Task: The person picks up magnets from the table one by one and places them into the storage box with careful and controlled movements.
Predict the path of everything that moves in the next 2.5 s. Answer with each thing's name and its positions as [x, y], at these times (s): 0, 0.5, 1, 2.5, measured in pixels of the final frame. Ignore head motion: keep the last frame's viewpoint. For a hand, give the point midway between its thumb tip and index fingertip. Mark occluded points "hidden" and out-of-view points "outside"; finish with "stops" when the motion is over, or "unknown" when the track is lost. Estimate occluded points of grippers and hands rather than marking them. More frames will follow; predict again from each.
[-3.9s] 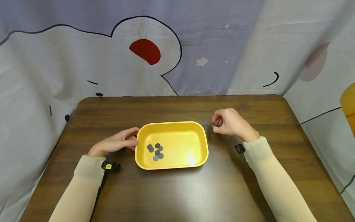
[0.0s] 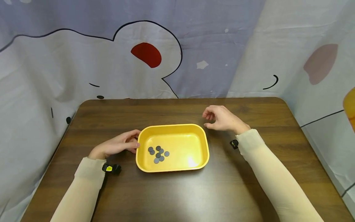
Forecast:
round gray magnet: hidden [205, 124] [207, 125] [165, 143]

